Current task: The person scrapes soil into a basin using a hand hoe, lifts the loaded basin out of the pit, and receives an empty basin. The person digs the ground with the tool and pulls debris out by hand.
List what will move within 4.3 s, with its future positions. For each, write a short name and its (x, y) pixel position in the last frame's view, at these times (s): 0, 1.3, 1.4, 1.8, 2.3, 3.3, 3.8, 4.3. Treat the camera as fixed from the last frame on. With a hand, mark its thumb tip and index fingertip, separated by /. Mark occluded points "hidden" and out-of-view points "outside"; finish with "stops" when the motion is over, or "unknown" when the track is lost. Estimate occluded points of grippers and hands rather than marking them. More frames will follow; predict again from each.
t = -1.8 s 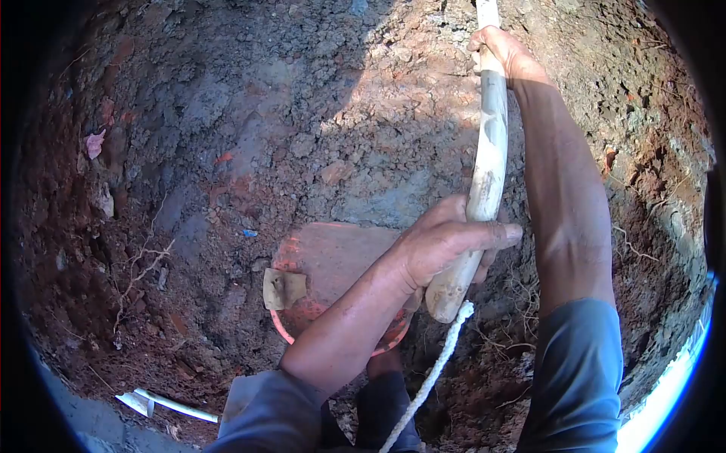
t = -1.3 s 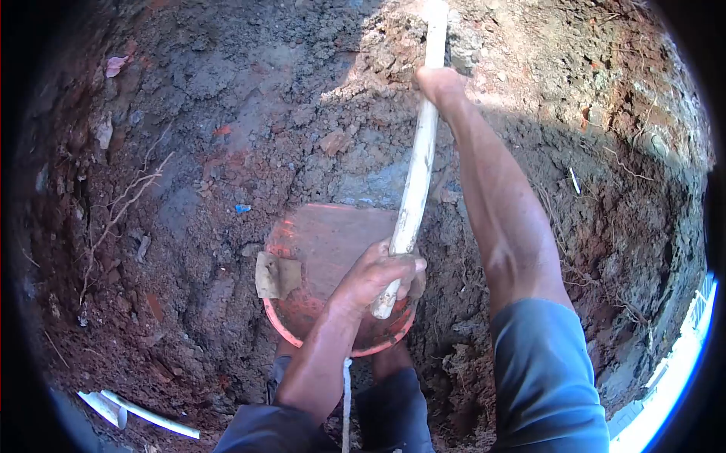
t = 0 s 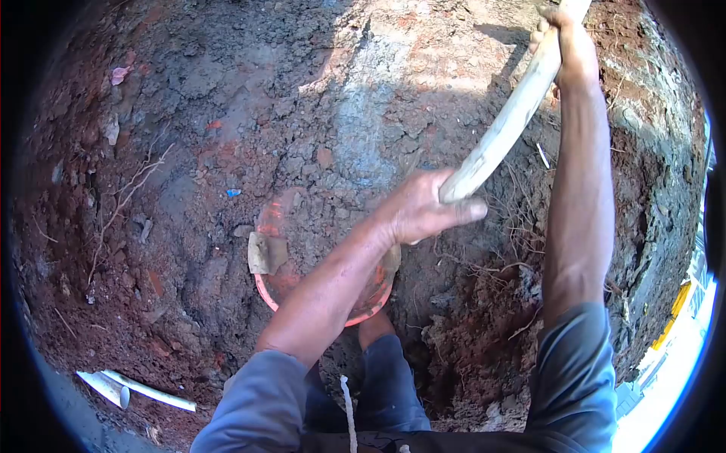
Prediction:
hoe with pale wooden handle: (544, 62) (407, 165) (390, 185) (331, 289) (462, 89) (363, 89) (355, 137) (345, 200)
left hand: (489, 213)/(467, 192) (397, 296)/(395, 297) (375, 309)/(373, 311) (266, 414)/(256, 401) (391, 273)/(383, 269) (338, 188)/(350, 186) (329, 262)/(342, 257) (322, 333)/(328, 324)
right hand: (547, 6)/(538, 11) (402, 149)/(403, 151) (388, 165)/(388, 168) (297, 311)/(303, 309) (465, 56)/(464, 61) (369, 64)/(369, 68) (356, 113)/(362, 116) (345, 181)/(349, 185)

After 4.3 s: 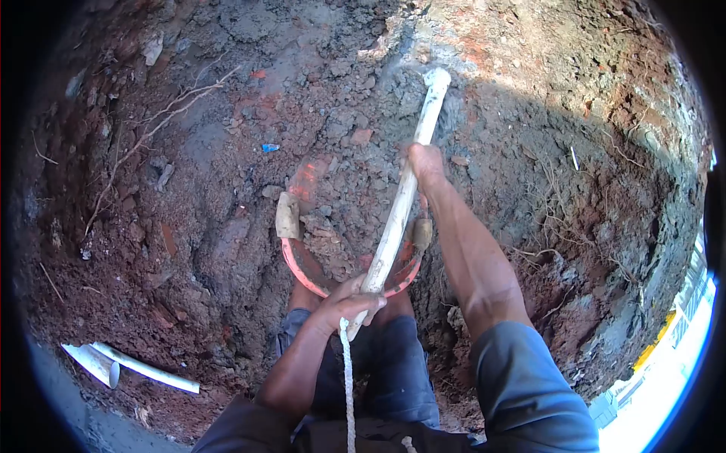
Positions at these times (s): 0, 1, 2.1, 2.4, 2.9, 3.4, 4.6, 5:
hoe with pale wooden handle: (415, 164) (496, 79) (450, 152) (432, 186) (367, 288) (430, 67) (349, 288) (505, 107)
left hand: (386, 300)/(386, 292) (486, 145)/(488, 163) (430, 268)/(437, 264) (420, 312)/(415, 301) (275, 402)/(268, 391) (400, 180)/(395, 181) (276, 413)/(268, 398) (442, 264)/(425, 242)
right hand: (406, 149)/(407, 153) (487, 52)/(486, 55) (442, 133)/(446, 138) (428, 168)/(434, 172) (327, 312)/(345, 295) (429, 42)/(433, 48) (314, 305)/(323, 294) (505, 74)/(499, 76)

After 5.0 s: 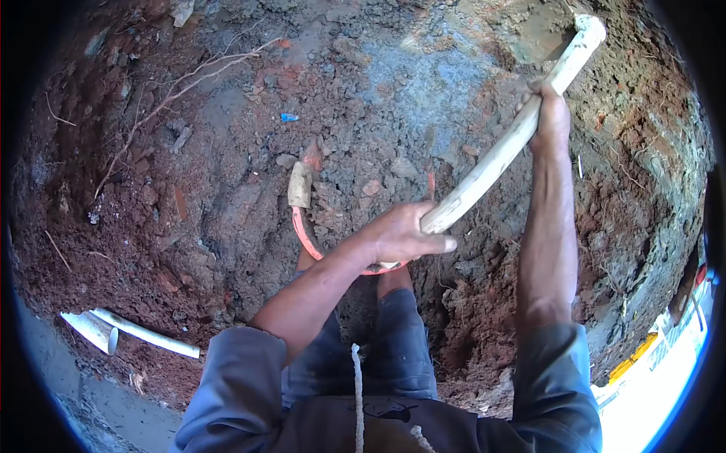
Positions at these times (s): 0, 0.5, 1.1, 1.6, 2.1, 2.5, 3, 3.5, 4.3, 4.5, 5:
hoe with pale wooden handle: (529, 117) (401, 122) (407, 222) (481, 216) (466, 153) (434, 192) (366, 299) (520, 130) (525, 90) stops
left hand: (454, 248)/(438, 226) (385, 246)/(379, 248) (345, 371)/(334, 347) (348, 319)/(342, 305) (453, 250)/(433, 259) (400, 302)/(377, 300) (243, 380)/(237, 363) (497, 243)/(463, 218) (305, 182)/(288, 178) (308, 188)/(302, 188) (312, 185)/(307, 185)
right hand: (532, 85)/(526, 85) (394, 98)/(399, 103) (401, 197)/(400, 199) (467, 218)/(471, 211) (473, 128)/(474, 132) (432, 168)/(430, 173) (329, 314)/(332, 309) (537, 107)/(525, 110) (436, 212)/(445, 210) (422, 209)/(423, 206) (416, 209)/(416, 206)

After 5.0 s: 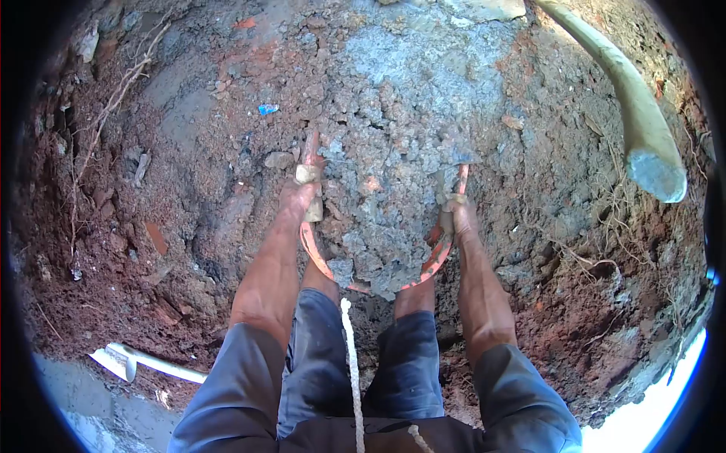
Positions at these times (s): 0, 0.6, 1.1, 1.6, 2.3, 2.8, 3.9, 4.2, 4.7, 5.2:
orange basin with wrapped handles: (382, 212) (342, 224) hidden hidden (645, 382) hidden hidden hidden hidden hidden
left hand: (315, 185)/(310, 184) (266, 265)/(259, 251) unknown
right hand: (448, 204)/(447, 198) (450, 230)/(458, 214) unknown

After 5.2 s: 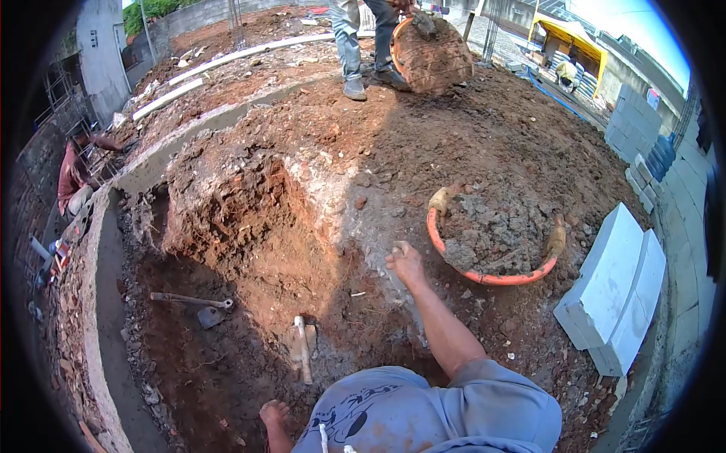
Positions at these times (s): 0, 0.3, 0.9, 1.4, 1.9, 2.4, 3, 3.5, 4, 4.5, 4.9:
hoe with pale wooden handle: (304, 345) (304, 345) (304, 345) (304, 345) (304, 345) (304, 345) (304, 345) (304, 345) (300, 342) (269, 402) (263, 427)
muddy brown basin with slot handles: (432, 54) (432, 54) (432, 54) (432, 54) (432, 54) (369, 118) (336, 131) (304, 282) (354, 298) (343, 323) (322, 355)
left hand: (272, 401)/(274, 401) (276, 407)/(276, 404) (268, 394)/(268, 392) (261, 405)/(262, 405) (279, 415)/(280, 412) (272, 406)/(273, 406) (303, 443)/(304, 441) (298, 402)/(298, 409) (303, 366)/(300, 372) (254, 405)/(263, 414) (251, 432)/(260, 434)
right hand: (392, 247)/(390, 248) (367, 249)/(368, 248) (253, 272)/(258, 271) (95, 336)/(92, 330) (354, 206)/(353, 192) (414, 54)/(429, 65) (399, 135)/(398, 130) (351, 285)/(350, 274) (378, 325)/(381, 314) (358, 340)/(360, 336) (335, 372)/(351, 374)

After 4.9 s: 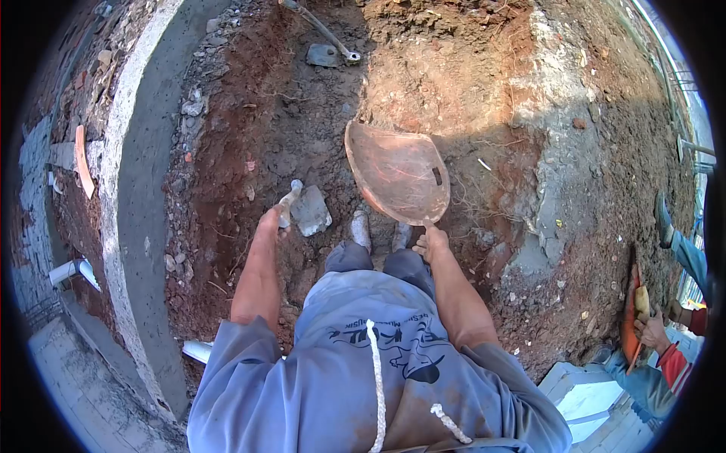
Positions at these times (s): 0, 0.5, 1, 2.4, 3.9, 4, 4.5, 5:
hoe with pale wooden handle: (290, 200) (295, 201) (299, 199) (490, 48) (405, 170) (415, 168) (496, 67) (403, 83)
muddy brown basin with slot handles: (398, 173) (380, 179) stops
left hand: (282, 206)/(288, 214) (293, 192)/(297, 194) (305, 196)/(305, 196) (418, 72)/(417, 73) (364, 229)/(359, 228) (362, 224)/(358, 223) (429, 99)/(428, 95) (387, 96)/(384, 106)
right hand: (423, 219)/(427, 230) (479, 258)/(479, 262) (474, 235)/(473, 238) (466, 8)/(466, 12) (383, 150)/(391, 149) (389, 153)/(396, 150) (459, 25)/(462, 27) (393, 69)/(395, 73)

